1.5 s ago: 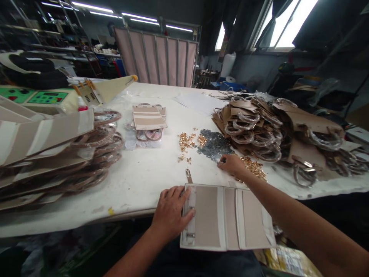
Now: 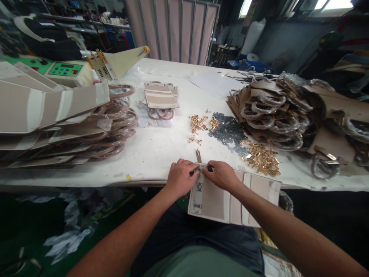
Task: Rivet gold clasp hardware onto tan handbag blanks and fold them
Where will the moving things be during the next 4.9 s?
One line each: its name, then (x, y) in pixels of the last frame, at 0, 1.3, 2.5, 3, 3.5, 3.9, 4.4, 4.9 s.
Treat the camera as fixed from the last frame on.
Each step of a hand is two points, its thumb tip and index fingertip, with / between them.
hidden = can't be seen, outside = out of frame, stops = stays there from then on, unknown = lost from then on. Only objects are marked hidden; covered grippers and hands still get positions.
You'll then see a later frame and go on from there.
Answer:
slim metal hand tool: hidden hidden hidden hidden hidden hidden (225, 154) (219, 160)
left hand: (198, 172)/(200, 167) (200, 169)/(203, 167) (199, 169)/(203, 169) (199, 167)/(200, 169) (199, 167)/(199, 163) (202, 167)/(196, 169) stops
right hand: (205, 169)/(209, 174) (209, 169)/(208, 173) (209, 168)/(207, 172) (208, 169)/(208, 173) (209, 170)/(208, 169) (209, 170)/(207, 169) (214, 154)/(216, 158) (230, 140)/(231, 156)

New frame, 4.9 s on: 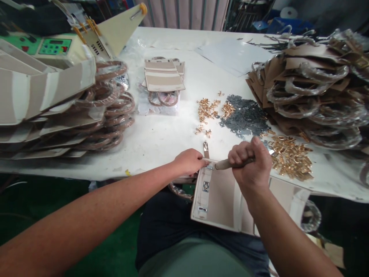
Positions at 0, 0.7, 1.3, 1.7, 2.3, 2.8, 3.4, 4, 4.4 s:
tan striped handbag blank with clasp hardware: (244, 201) (247, 202) (242, 205) (239, 207) (238, 204) (237, 203) (237, 211) (241, 220) (214, 210)
slim metal hand tool: (232, 163) (226, 157) (217, 162) (207, 159) (211, 162) (215, 163) (214, 163) (222, 168) hidden
left hand: (210, 163)/(200, 169) (209, 164)/(201, 170) (208, 164)/(201, 171) (209, 165)/(203, 170) (206, 160)/(201, 173) (203, 163)/(198, 169) (204, 162)/(197, 169) (205, 165)/(198, 171) (202, 210)/(201, 196)
right hand: (252, 139)/(250, 159) (229, 138)/(234, 161) (210, 146)/(220, 162) (192, 151)/(202, 167) (214, 146)/(223, 164) (215, 148)/(225, 166) (205, 152)/(215, 170) (207, 160)/(218, 177) unknown

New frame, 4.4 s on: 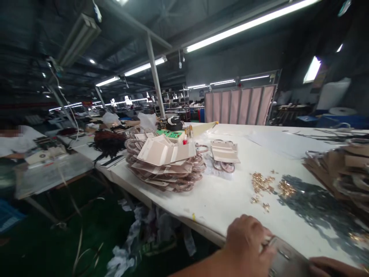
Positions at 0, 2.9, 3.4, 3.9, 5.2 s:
tan striped handbag blank with wrapped handles: (167, 152) (165, 149) (157, 122) (195, 255) (227, 263)
slim metal hand tool: hidden hidden outside outside (307, 268)
left hand: (275, 256)/(273, 246) (150, 151)/(151, 152) (142, 125)/(141, 114) (223, 232)/(217, 216) (274, 238)/(275, 230)

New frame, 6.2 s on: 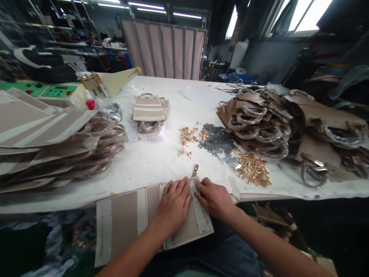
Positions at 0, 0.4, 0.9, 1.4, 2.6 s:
slim metal hand tool: (214, 180) (221, 171) (228, 161) (229, 159) (200, 180)
small gray metal backing plate: hidden hidden hidden (223, 162) (191, 185)
right hand: (197, 193)/(195, 181) (197, 194)/(194, 181) (224, 163)/(224, 160) (224, 163)/(226, 164) (194, 183)/(194, 185)

